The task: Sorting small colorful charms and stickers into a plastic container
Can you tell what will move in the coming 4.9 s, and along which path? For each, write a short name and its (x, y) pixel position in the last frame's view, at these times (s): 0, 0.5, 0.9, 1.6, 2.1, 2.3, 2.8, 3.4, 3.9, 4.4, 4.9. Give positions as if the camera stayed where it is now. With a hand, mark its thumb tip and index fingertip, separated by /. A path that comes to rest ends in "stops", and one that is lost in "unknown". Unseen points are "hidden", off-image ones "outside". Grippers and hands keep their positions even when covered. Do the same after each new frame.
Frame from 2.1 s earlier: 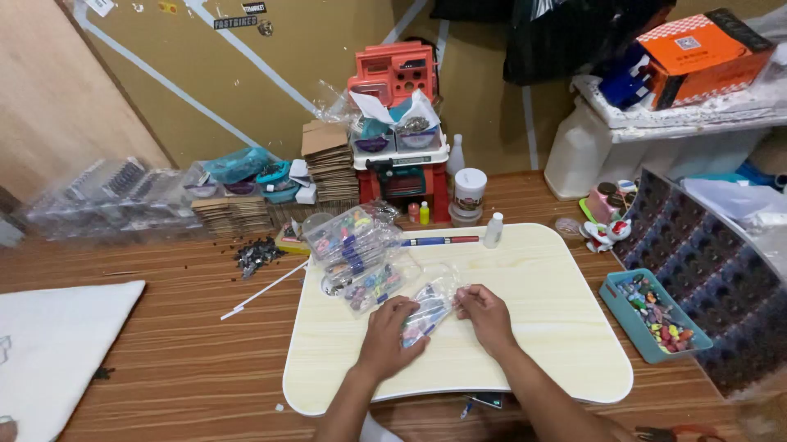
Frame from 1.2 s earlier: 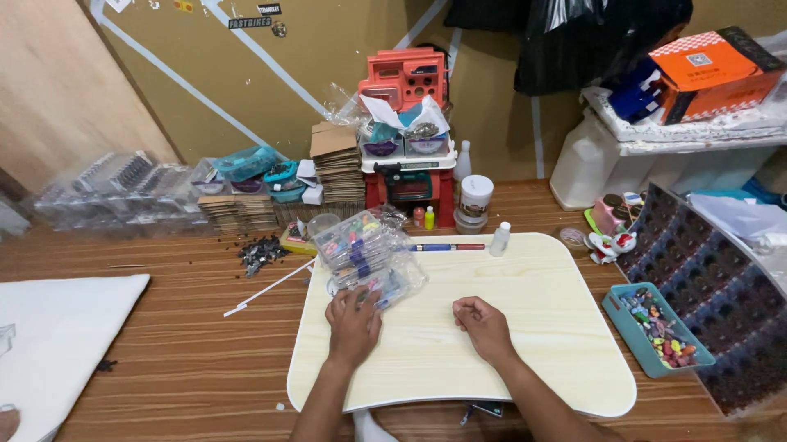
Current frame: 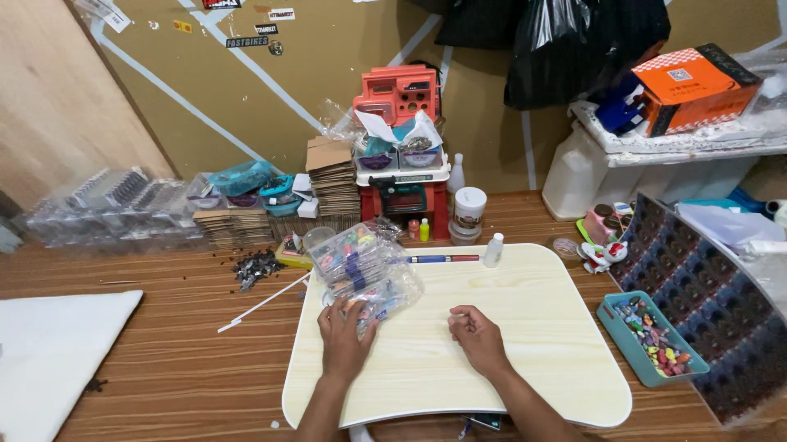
left hand: (376, 324)/(363, 303) (376, 321)/(344, 303) (376, 324)/(348, 303) (375, 321)/(347, 301) (376, 321)/(348, 300) (376, 322)/(348, 300) (374, 321)/(349, 300) (374, 321)/(348, 301) (374, 322)/(348, 301) (372, 322)/(350, 301) (370, 268)/(355, 245)
right hand: (450, 322)/(449, 315) (451, 324)/(449, 316) (452, 324)/(450, 317) (454, 325)/(450, 314) (455, 324)/(451, 313) (453, 322)/(450, 313) (453, 322)/(450, 312) (453, 322)/(449, 313) (454, 324)/(450, 313) (450, 317)/(450, 307) (437, 255)/(439, 241)

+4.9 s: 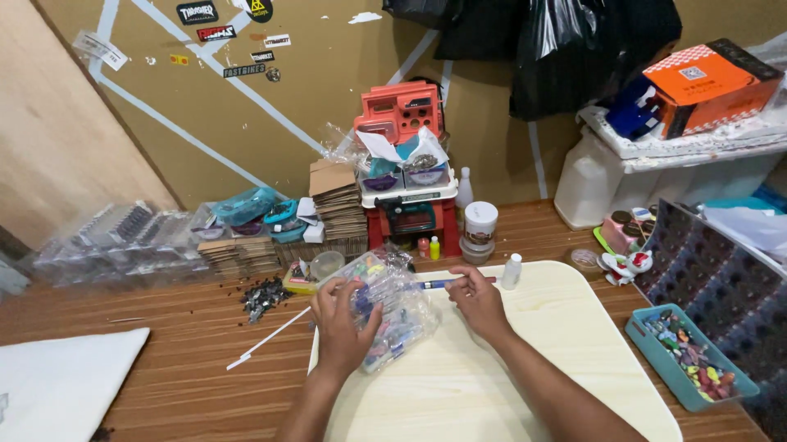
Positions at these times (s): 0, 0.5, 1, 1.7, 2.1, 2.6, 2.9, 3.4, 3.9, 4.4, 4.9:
left hand: (379, 306)/(362, 283) (388, 216)/(373, 200) (383, 205)/(373, 195) (387, 234)/(378, 219) (386, 248)/(376, 231) (385, 246)/(375, 232) (392, 233)/(382, 220) (383, 195)/(374, 185) (374, 185)/(365, 181) (371, 183)/(357, 172) (375, 184)/(361, 173)
right hand: (449, 289)/(450, 273) (428, 209)/(431, 197) (415, 192)/(417, 179) (424, 228)/(426, 215) (421, 231)/(422, 216) (426, 238)/(426, 223) (420, 226)/(419, 211) (393, 192)/(396, 178) (378, 195)/(375, 180) (372, 189)/(369, 170) (373, 187)/(367, 174)

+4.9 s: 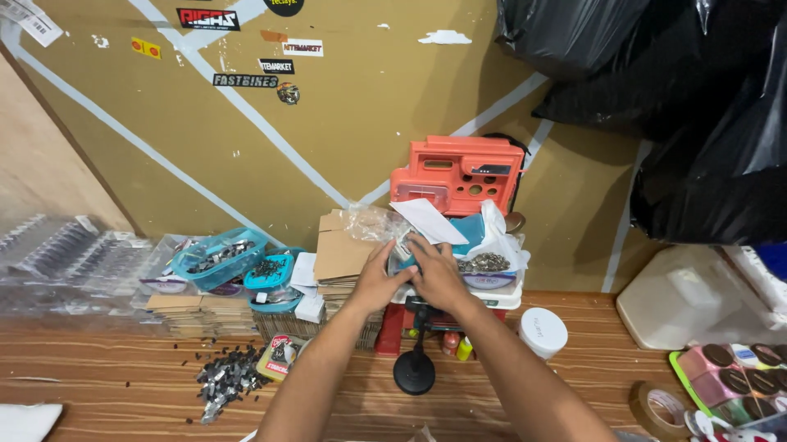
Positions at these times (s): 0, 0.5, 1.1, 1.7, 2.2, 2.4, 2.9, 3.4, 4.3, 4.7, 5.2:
clear plastic bag: (376, 225) (395, 201) (403, 185) (410, 177) (473, 211) (555, 300) outside outside outside outside outside
stack of printed white stickers: (402, 248) (409, 240) (410, 235) (416, 239) (466, 294) (528, 396) outside outside outside outside outside
left hand: (418, 270)/(397, 242) (405, 261)/(385, 231) (401, 248)/(385, 213) (402, 253)/(384, 211) (446, 315)/(423, 245) (504, 427)/(479, 331) outside outside outside outside outside
right hand: (413, 271)/(406, 247) (424, 261)/(420, 224) (422, 255)/(426, 217) (424, 258)/(434, 213) (479, 316)/(504, 256) (536, 408)/(576, 336) outside outside outside outside outside

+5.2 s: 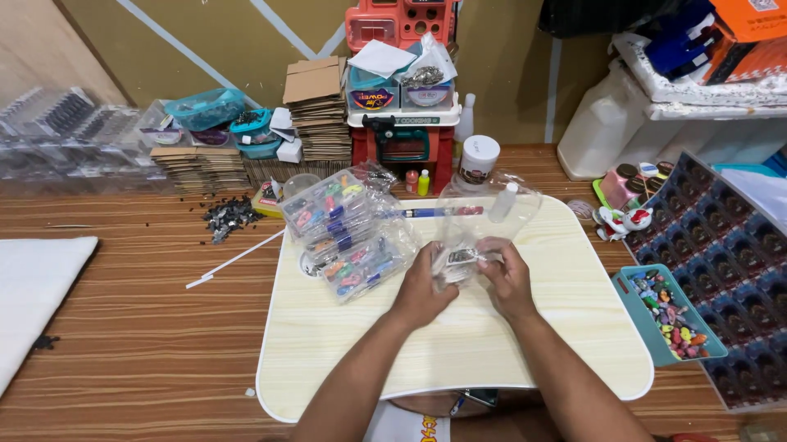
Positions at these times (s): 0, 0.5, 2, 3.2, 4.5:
clear plastic bag: (482, 222) (489, 221) (514, 249) (512, 259) (495, 272)
stack of printed white stickers: (459, 263) (455, 265) (431, 251) (434, 252) (441, 256)
left hand: (454, 289)/(438, 246) (465, 290)/(440, 241) (428, 244)/(418, 230) (439, 249)/(418, 231) (443, 260)/(431, 237)
right hand: (478, 260)/(478, 247) (480, 266)/(484, 236) (549, 249)/(541, 252) (506, 259)/(521, 253) (477, 271)/(475, 255)

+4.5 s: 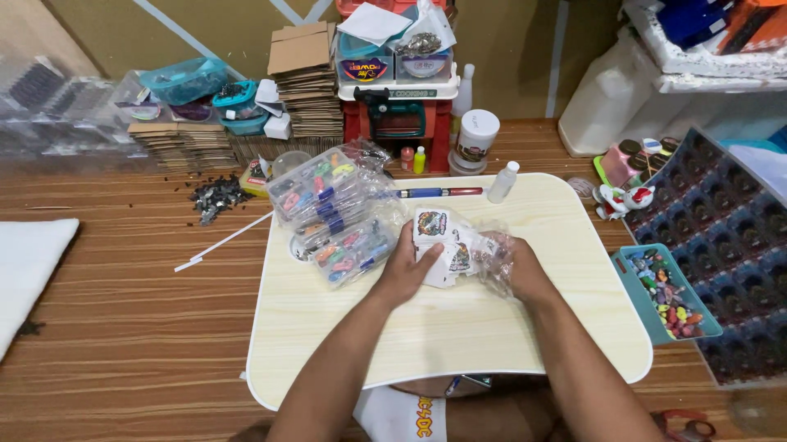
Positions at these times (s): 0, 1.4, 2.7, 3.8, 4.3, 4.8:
clear plastic bag: (494, 259) (501, 249) (494, 225) (557, 225) stops
stack of printed white stickers: (439, 243) (488, 247) (460, 237) (435, 243) (424, 246) (419, 246)
loose bunch of white stickers: hidden hidden (467, 275) (521, 233) (543, 245) (543, 245)
left hand: (441, 247)/(428, 223) (464, 263)/(467, 241) (454, 252)/(450, 244) (443, 248)/(441, 221) (433, 234)/(432, 224) (420, 233)/(432, 223)
right hand: (476, 258)/(474, 242) (496, 245)/(494, 234) (456, 245)/(463, 223) (506, 256)/(506, 231) (473, 234)/(465, 230) (472, 237)/(463, 226)

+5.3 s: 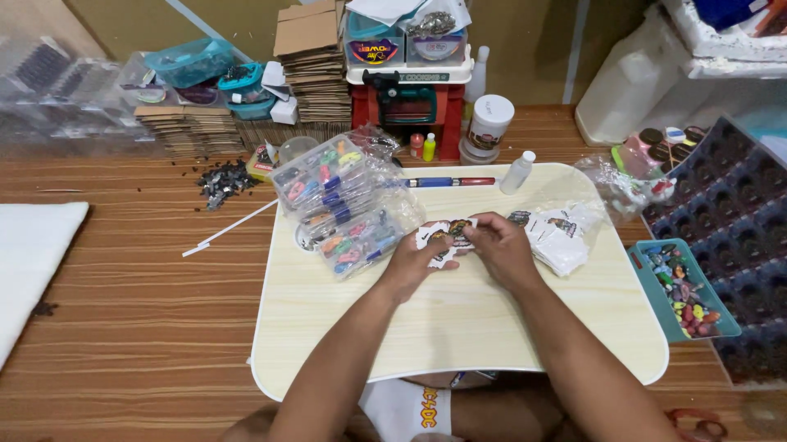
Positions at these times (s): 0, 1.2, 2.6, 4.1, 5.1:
left hand: (451, 240)/(450, 223) (437, 229)/(445, 212) (442, 229)/(441, 222) (449, 235)/(444, 227) (439, 232)/(440, 226)
right hand: (468, 234)/(467, 221) (483, 227)/(489, 223) (475, 243)/(474, 237) (484, 227)/(481, 217) (474, 230)/(472, 227)

